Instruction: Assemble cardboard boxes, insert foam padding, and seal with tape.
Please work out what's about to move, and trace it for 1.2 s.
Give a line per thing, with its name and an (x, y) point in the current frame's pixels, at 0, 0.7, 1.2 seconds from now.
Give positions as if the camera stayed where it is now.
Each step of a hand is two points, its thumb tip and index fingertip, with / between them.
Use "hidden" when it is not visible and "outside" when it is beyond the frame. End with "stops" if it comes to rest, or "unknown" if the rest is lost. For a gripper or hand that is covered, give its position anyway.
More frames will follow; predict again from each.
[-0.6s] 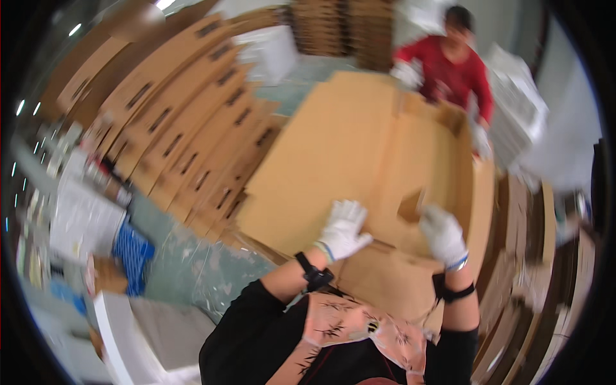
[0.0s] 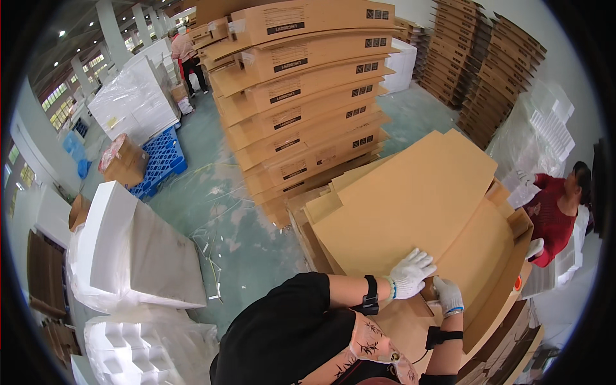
partly folded brown cardboard box: (441, 241) (447, 243) (437, 265)
left hand: (421, 283)/(433, 267) (436, 300)/(428, 290) (393, 316)/(396, 303)
right hand: (432, 279)/(430, 286) (473, 335)/(473, 334) (458, 326)/(463, 328)

